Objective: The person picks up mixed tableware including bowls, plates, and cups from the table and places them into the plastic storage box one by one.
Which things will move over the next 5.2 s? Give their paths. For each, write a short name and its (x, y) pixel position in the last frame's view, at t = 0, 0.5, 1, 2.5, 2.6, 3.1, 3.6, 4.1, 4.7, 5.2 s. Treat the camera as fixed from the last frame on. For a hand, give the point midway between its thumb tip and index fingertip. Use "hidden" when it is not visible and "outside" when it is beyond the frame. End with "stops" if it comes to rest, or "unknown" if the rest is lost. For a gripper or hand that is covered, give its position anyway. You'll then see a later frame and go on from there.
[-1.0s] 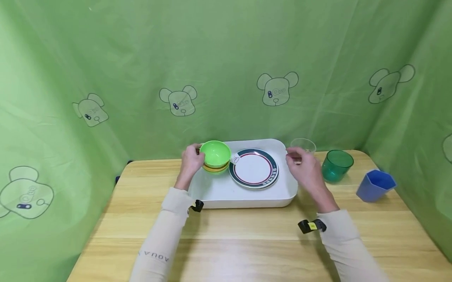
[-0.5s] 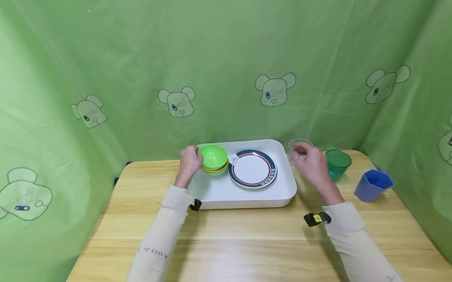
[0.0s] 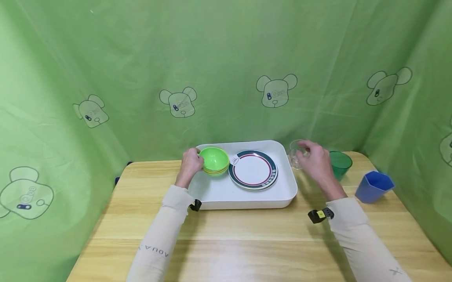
left hand: (212, 155) (207, 156) (197, 167) (199, 176) stops
right hand: (308, 147) (311, 145) (311, 144) (318, 150) (318, 153) (318, 151) (319, 153) (323, 148) (329, 142) (331, 140)

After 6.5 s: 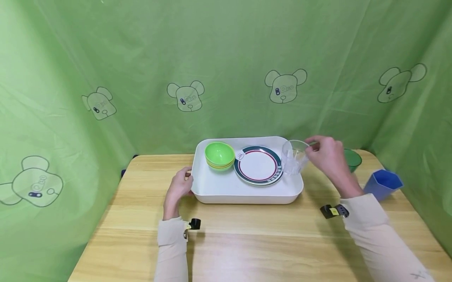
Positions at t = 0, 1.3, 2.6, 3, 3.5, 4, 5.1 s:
clear plastic cup: (295, 157) (273, 169) (253, 175) (247, 175) (243, 176) (238, 177) (220, 177)
left hand: (205, 171) (205, 172) (207, 165) (229, 162) (243, 162) (242, 164) (223, 166)
right hand: (317, 145) (294, 156) (274, 159) (268, 160) (263, 162) (258, 163) (265, 167)

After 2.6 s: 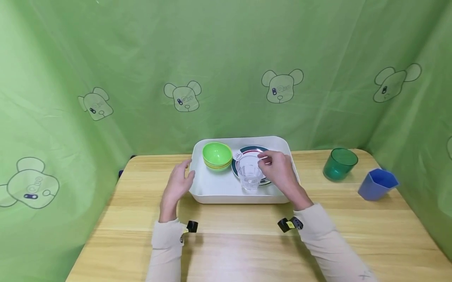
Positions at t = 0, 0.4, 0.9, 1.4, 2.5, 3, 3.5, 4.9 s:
clear plastic cup: (250, 175) (245, 174) (240, 176) (236, 177) (217, 178) stops
left hand: (204, 165) (226, 162) (240, 162) (239, 164) (220, 166) (219, 168) (220, 170) (203, 165)
right hand: (271, 159) (265, 160) (260, 162) (255, 163) (262, 166) (270, 166) (277, 164) (294, 160)

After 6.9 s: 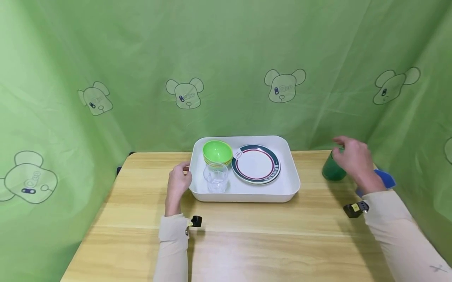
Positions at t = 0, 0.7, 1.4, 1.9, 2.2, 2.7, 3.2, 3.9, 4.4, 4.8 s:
translucent dark green cup: (334, 167) (334, 167) (335, 165) (336, 162) (336, 161) (335, 160) (328, 158) (312, 158) (304, 159) (295, 161)
right hand: (342, 144) (351, 147) (356, 155) (359, 153) (359, 151) (356, 147) (350, 146) (334, 143) (324, 144) (314, 144)

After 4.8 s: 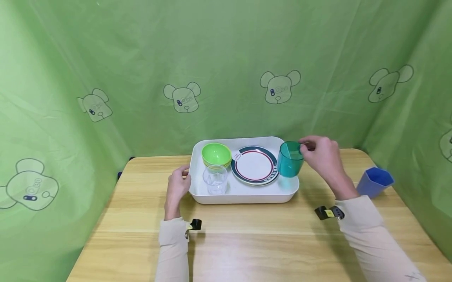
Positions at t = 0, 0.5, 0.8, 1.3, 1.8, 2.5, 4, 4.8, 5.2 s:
translucent dark green cup: (290, 160) (282, 161) (276, 161) (268, 161) (261, 163) (252, 164) (235, 166) (220, 164) (214, 167)
right hand: (311, 144) (302, 145) (297, 146) (288, 146) (281, 147) (270, 148) (252, 151) (258, 156) (276, 156)

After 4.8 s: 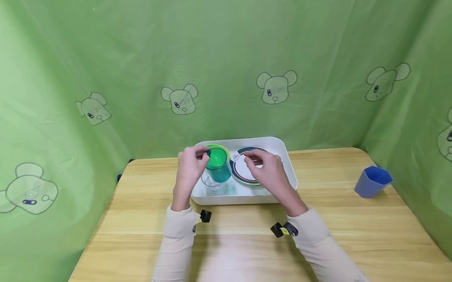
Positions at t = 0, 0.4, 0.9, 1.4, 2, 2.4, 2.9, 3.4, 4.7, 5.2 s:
translucent dark green cup: (218, 165) (212, 168) (212, 172) stops
left hand: (220, 152) (215, 154) (216, 159) (216, 160) (209, 159) (201, 164) (200, 168) stops
right hand: (255, 157) (273, 157) (286, 160) (299, 161) (310, 165) (315, 164) (328, 162) (348, 159) (381, 162) (389, 167)

